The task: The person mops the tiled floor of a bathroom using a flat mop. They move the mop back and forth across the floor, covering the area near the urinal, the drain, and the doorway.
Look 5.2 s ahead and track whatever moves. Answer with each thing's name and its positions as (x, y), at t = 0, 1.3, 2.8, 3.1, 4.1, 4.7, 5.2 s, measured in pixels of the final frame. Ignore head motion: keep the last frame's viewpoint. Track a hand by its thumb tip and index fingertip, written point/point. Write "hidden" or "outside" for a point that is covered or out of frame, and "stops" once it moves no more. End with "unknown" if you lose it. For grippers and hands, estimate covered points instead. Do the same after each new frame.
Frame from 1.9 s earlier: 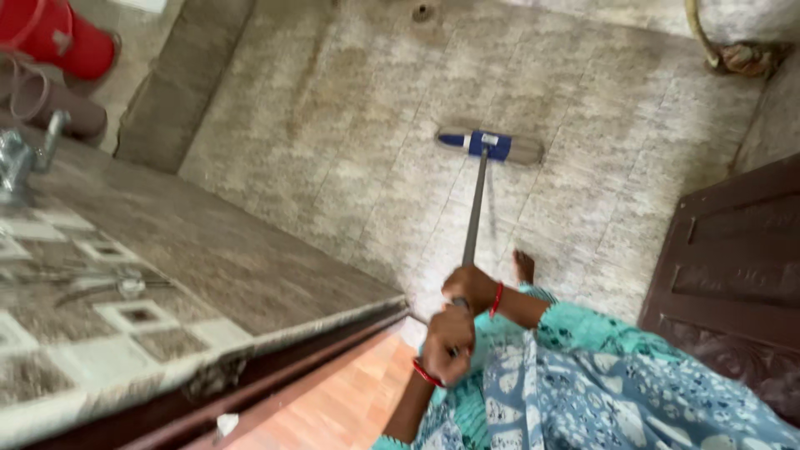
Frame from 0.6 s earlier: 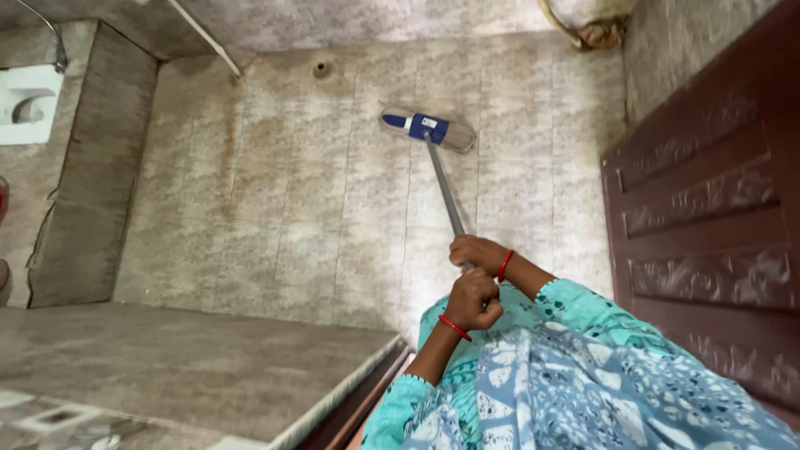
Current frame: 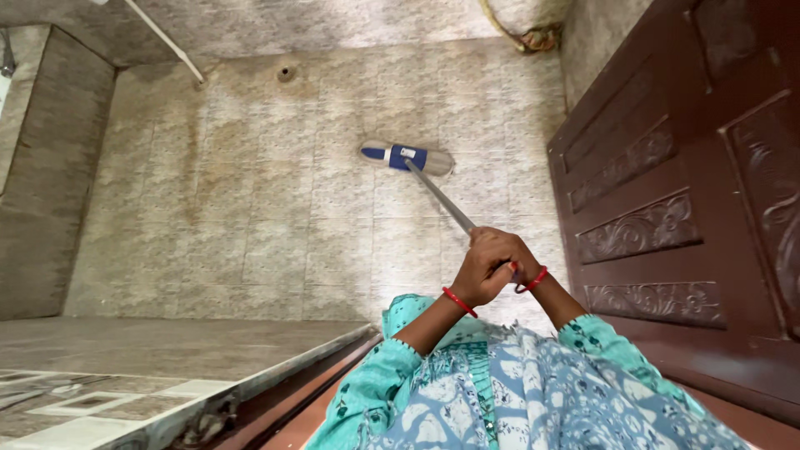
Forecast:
flat mop with blue head and grey handle: (408, 159) (377, 64) (458, 92) (446, 31) (494, 116) (526, 64) outside
left hand: (508, 268)/(512, 267) (463, 215)/(459, 203) (549, 282)/(555, 266) (500, 218)/(507, 207) (547, 327)/(559, 315) (552, 276)/(556, 262) (514, 186)/(517, 181)
right hand: (479, 260)/(478, 254) (445, 219)/(464, 217) (559, 273)/(571, 289) (491, 199)/(510, 210) (539, 334)/(567, 348) (546, 260)/(577, 275) (499, 173)/(516, 183)

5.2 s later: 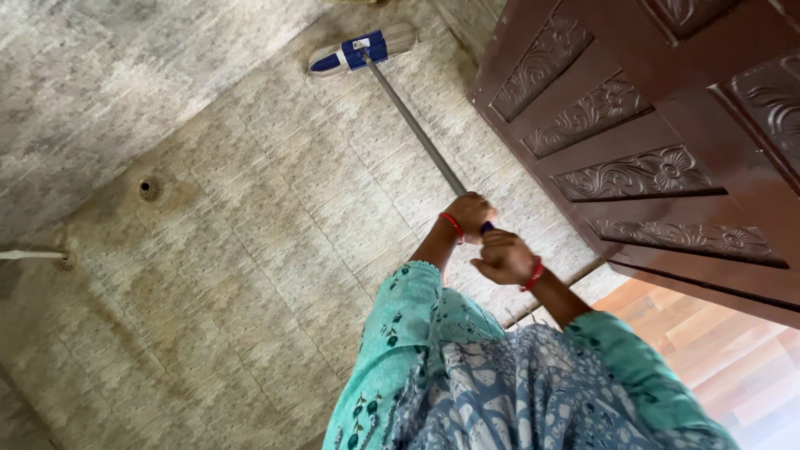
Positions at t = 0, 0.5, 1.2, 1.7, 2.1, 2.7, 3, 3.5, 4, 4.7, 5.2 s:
flat mop with blue head and grey handle: (365, 51) (402, 179) (365, 219) (292, 131) (319, 197) (386, 315) (325, 267) (266, 211) (353, 315) (267, 267) (222, 239)
left hand: (484, 233)/(483, 226) (547, 322)/(544, 314) (559, 361)/(555, 350) (434, 271)/(438, 263) (480, 298)/(483, 291) (601, 411)/(594, 398) (534, 364)/(529, 358) (441, 307)/(431, 299) (549, 375)/(537, 363) (468, 349)/(461, 336) (406, 325)/(401, 321)
right hand: (472, 263)/(496, 266) (552, 381)/(581, 382) (565, 442)/(600, 448) (413, 319)/(439, 317) (479, 360)/(509, 354) outside (534, 437)/(562, 429) (421, 362)/(445, 354) (558, 448)/(579, 436) (452, 407)/(483, 400) (393, 381)/(415, 372)

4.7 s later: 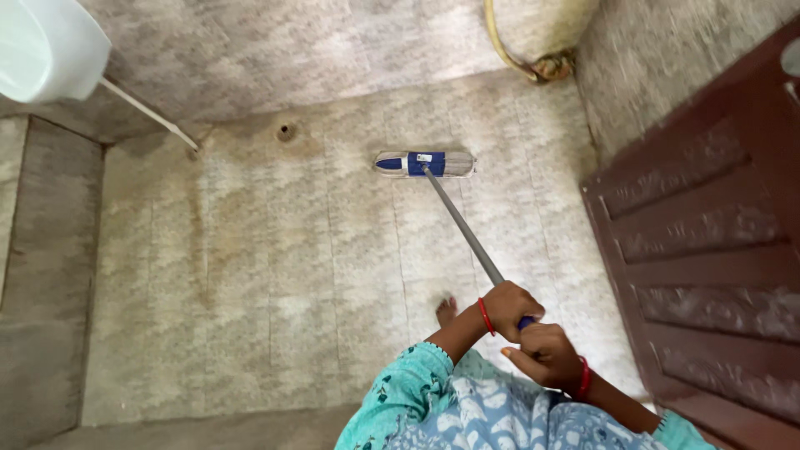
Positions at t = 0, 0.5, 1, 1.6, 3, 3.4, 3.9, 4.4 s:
flat mop with blue head and grey handle: (426, 165) (394, 137) (437, 222) (413, 197) (427, 241) (385, 164) (378, 148) (433, 240)
left hand: (526, 335)/(526, 320) (467, 298)/(466, 291) (569, 390)/(562, 373) (538, 365)/(538, 355) (551, 414)/(533, 399) (479, 313)/(467, 305) (458, 307)/(457, 294) (559, 403)/(562, 392)
right hand: (508, 352)/(539, 360) (442, 324)/(466, 329) (563, 407)/(596, 416) (533, 387)/(568, 396) (522, 448)/outside (448, 341)/(479, 351) (433, 330)/(459, 337) (555, 442)/outside

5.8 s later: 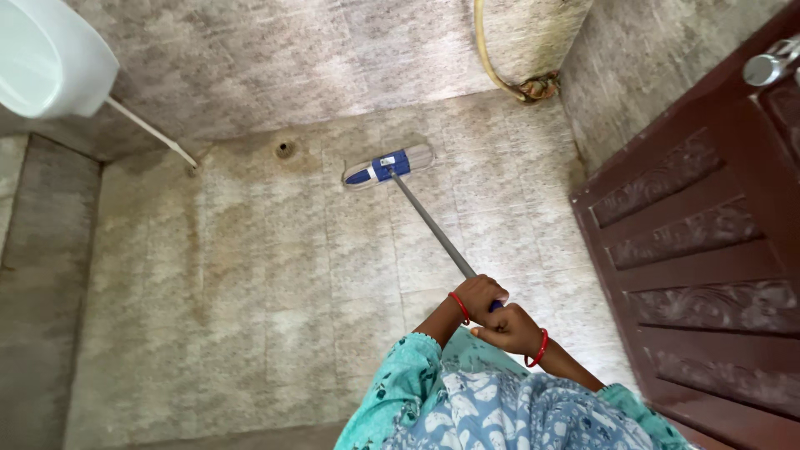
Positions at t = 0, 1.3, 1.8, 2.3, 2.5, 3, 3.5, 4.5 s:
flat mop with blue head and grey handle: (391, 167) (360, 171) (382, 206) (401, 224) (386, 202) (349, 157) (389, 211) (367, 160)
left hand: (498, 317)/(491, 305) (453, 313)/(449, 301) (498, 344)/(490, 333) (525, 387)/(530, 370) (505, 366)/(510, 353) (444, 298)/(441, 284) (503, 357)/(504, 343) (456, 294)/(453, 290)
right hand: (476, 333)/(501, 338) (431, 335)/(455, 333) (480, 371)/(508, 365) (511, 416)/(547, 415) (490, 392)/(522, 390) (416, 312)/(441, 315) (480, 364)/(509, 378) (421, 305)/(446, 314)

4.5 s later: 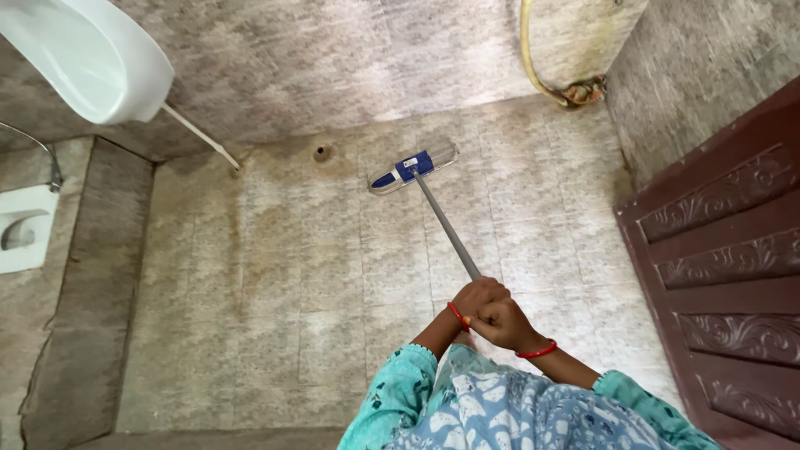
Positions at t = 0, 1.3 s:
flat mop with blue head and grey handle: (415, 167) (442, 218)
left hand: (503, 309)/(500, 304) (573, 392)/(579, 374)
right hand: (468, 320)/(494, 331) (547, 403)/(585, 414)

